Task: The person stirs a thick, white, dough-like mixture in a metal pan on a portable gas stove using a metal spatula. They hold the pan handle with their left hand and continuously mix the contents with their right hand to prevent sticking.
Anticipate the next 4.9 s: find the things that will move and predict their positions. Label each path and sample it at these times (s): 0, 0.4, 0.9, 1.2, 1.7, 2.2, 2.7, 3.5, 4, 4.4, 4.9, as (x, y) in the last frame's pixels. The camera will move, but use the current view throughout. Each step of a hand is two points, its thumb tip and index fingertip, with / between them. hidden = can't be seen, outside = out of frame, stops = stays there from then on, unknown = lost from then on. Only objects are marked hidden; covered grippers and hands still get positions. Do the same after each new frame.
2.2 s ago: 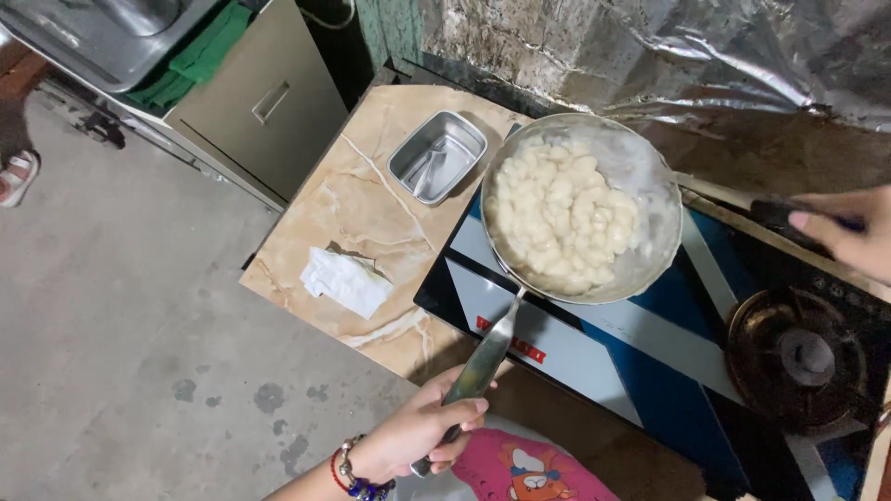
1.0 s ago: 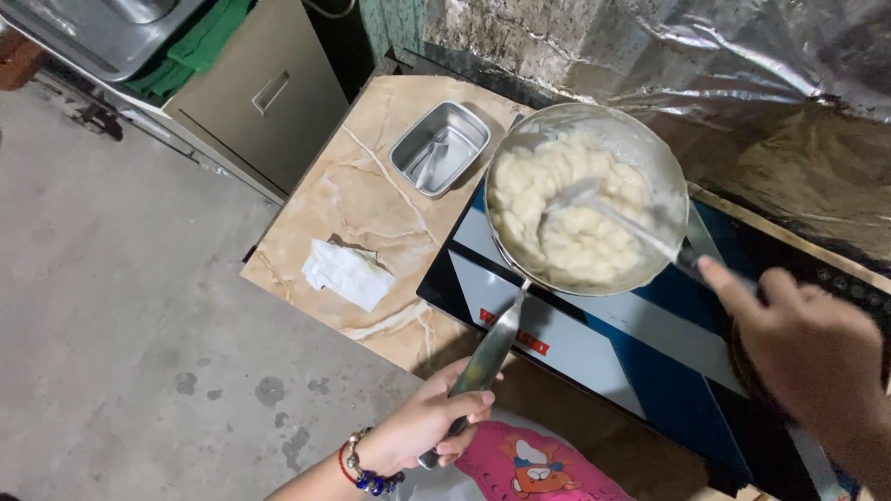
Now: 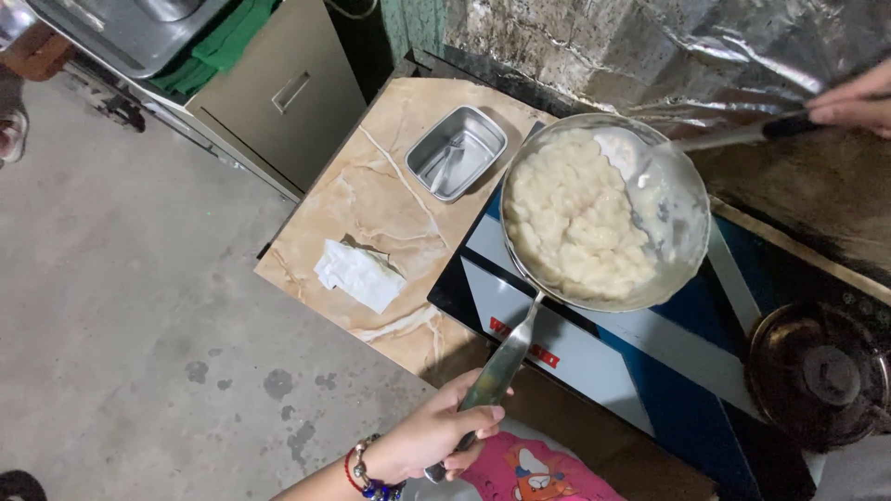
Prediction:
metal pan with long handle: (604, 217) (604, 212) (597, 217) (596, 211) (592, 203) (591, 198) (594, 198) stops
metal spatula with black handle: (724, 139) (664, 225) (667, 282) (658, 231) (769, 147) (726, 152) (624, 279) (751, 177) (733, 281) (698, 221) (594, 266)
left hand: (501, 414)/(511, 397) (497, 404)/(512, 388) (489, 404)/(508, 388) (494, 405)/(512, 384) (483, 407)/(508, 383) (479, 395)/(503, 380) stops
right hand: (823, 113)/(810, 106) (769, 291)/(713, 247) (737, 363)/(703, 312) (710, 253)/(703, 280) outside (858, 78)/(840, 135) (655, 353)/(661, 397) (862, 148)/(803, 185) outside outside/(823, 244) (574, 408)/(613, 415)

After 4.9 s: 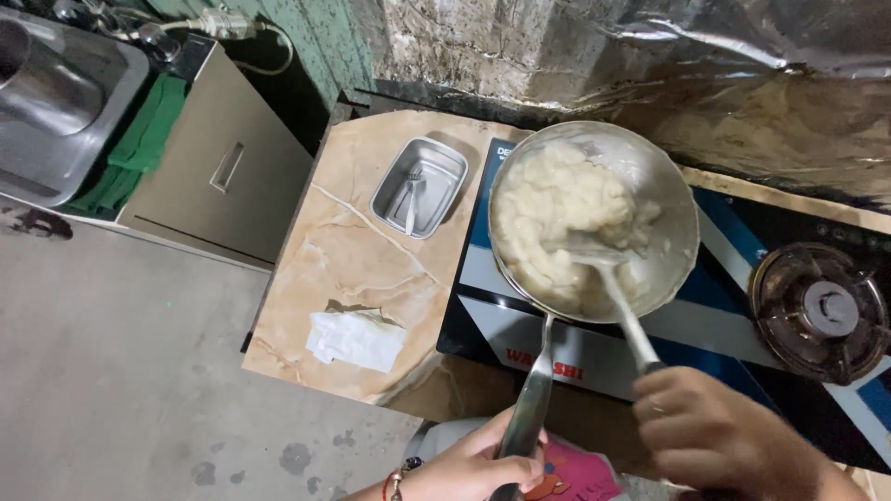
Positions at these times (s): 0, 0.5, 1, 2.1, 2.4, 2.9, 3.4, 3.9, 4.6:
metal spatula with black handle: (626, 317) (751, 264) (711, 171) (618, 275) (714, 291) (639, 293) (737, 256) (730, 269) (659, 229)
right hand: outside/(699, 477) (877, 328)/(862, 357) (864, 126)/(852, 148) (644, 409)/(683, 379) (843, 496)/(826, 437) (686, 397)/(709, 382) (882, 190)/(849, 230) (872, 192)/(856, 236) (740, 269)/(736, 260)

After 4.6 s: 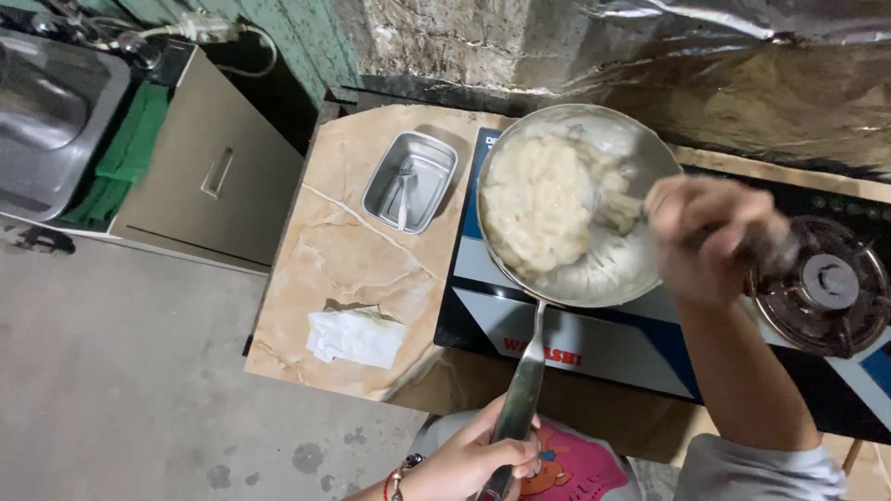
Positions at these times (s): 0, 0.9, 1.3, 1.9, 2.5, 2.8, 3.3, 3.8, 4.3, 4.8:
metal spatula with black handle: (640, 207) (731, 258) (716, 223) (687, 187) (690, 227) (726, 223) (723, 143) (609, 89) (645, 252) (658, 206)
left hand: (532, 450)/(537, 426) (532, 447)/(537, 428) (532, 446)/(537, 426) (533, 449)/(540, 428) (529, 449)/(536, 427) (531, 448)/(535, 428) (524, 442)/(533, 427) (523, 434)/(532, 421) (517, 442)/(520, 419) (518, 445)/(524, 422)
right hand: (722, 244)/(720, 235) (827, 258)/(845, 287) (822, 90)/(795, 117) (852, 131)/(796, 159) (836, 206)/(791, 261) (849, 126)/(830, 169) (876, 24)/(856, 62) outside/(675, 50) (769, 389)/(778, 378) (784, 284)/(796, 305)

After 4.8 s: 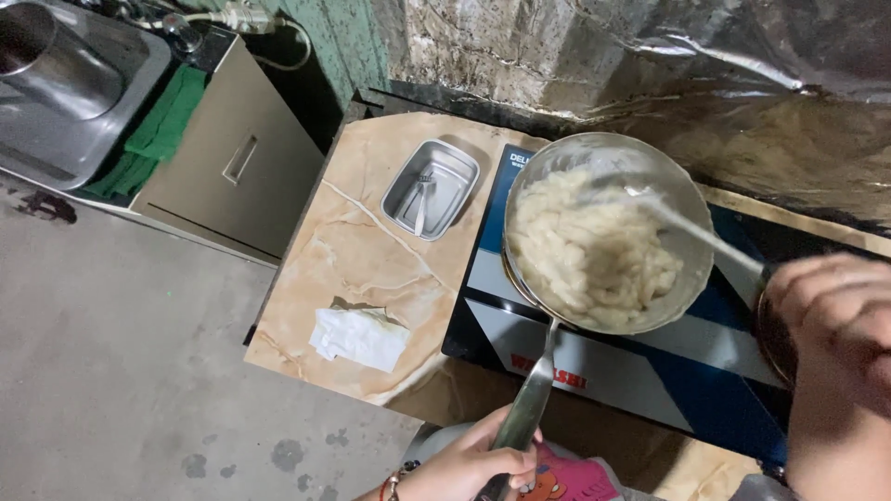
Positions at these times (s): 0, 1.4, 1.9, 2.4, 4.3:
metal pan with long handle: (608, 238) (592, 277) (593, 299) (598, 281) (616, 250)
metal spatula with black handle: (710, 241) hidden hidden (699, 126) (760, 168)
left hand: (533, 463)/(540, 440) (535, 463)/(542, 451) (578, 486)/(579, 465) (581, 480)/(582, 458) (579, 475)/(595, 451)

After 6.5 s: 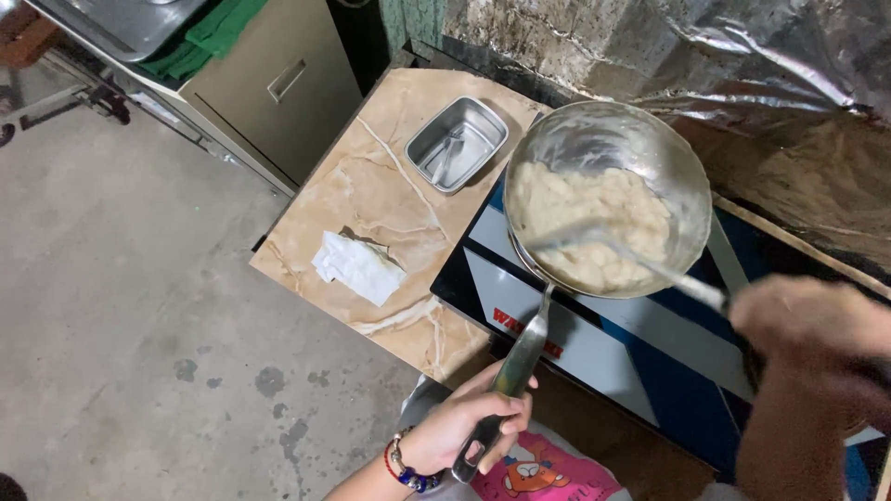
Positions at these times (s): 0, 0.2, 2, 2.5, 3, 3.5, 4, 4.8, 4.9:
metal pan with long handle: (607, 203) (606, 203) (599, 206) (598, 201) (595, 194) (595, 194) (595, 194) (593, 190) (603, 204)
metal spatula with black handle: (665, 273) (695, 323) (635, 191) (738, 219) (728, 293) (542, 295) (535, 301) (476, 175) (484, 186)
left hand: (521, 405)/(537, 389) (519, 404)/(536, 389) (517, 400)/(530, 384) (514, 396)/(529, 382) (446, 350)/(448, 325) (464, 360)/(492, 333) (501, 481)/(561, 388) (403, 154)/(405, 138) (422, 167)/(410, 153)
right hand: (854, 396)/(820, 357) (794, 444)/(805, 439) (772, 141)/(773, 157) (866, 244)/(867, 253) (881, 423)/(832, 433) (444, 402)/(488, 368) (576, 385)/(577, 378) (513, 422)/(512, 382) (564, 455)/(574, 414)

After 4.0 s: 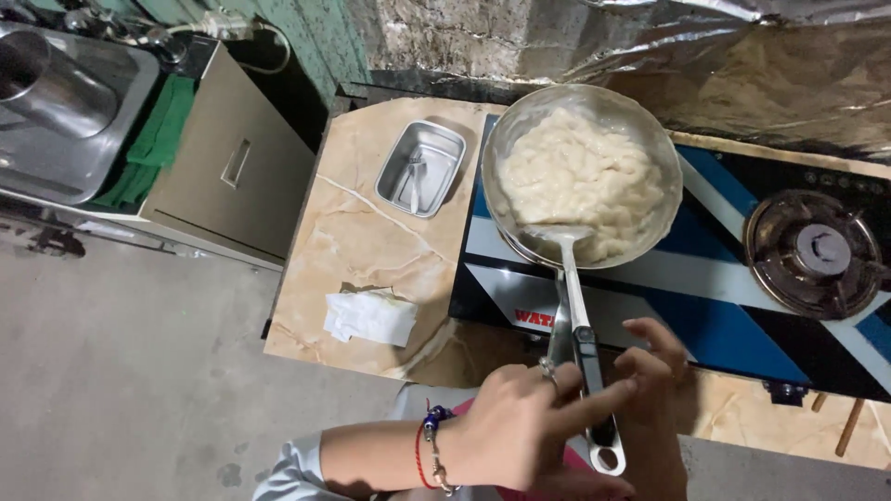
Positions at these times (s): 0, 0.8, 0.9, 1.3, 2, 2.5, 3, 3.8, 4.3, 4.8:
metal pan with long handle: (581, 181) (583, 182) (593, 188) (599, 183) (610, 180) (611, 183) (614, 179) (610, 172) (614, 168) (608, 163)
metal spatula with black handle: (578, 309) (473, 207) (479, 211) (490, 210) (508, 118) (527, 148) (521, 160) (523, 112) (564, 138) (523, 157)
left hand: (619, 495)/(633, 382) (399, 212)/(394, 196) (416, 216)/(399, 206) (440, 229)/(402, 215) (482, 115)/(437, 149) (499, 130)/(455, 133) (473, 158)/(445, 148) (490, 104)/(441, 135) (525, 116)/(495, 132) (457, 170)/(436, 143)
right hand: (631, 364)/(628, 356) (587, 421)/(568, 381) (644, 433)/(635, 389) (636, 442)/(669, 393) (710, 424)/(721, 381) (701, 426)/(714, 383) (629, 431)/(652, 390) (660, 410)/(671, 372) (657, 408)/(667, 374) (663, 410)/(673, 366)

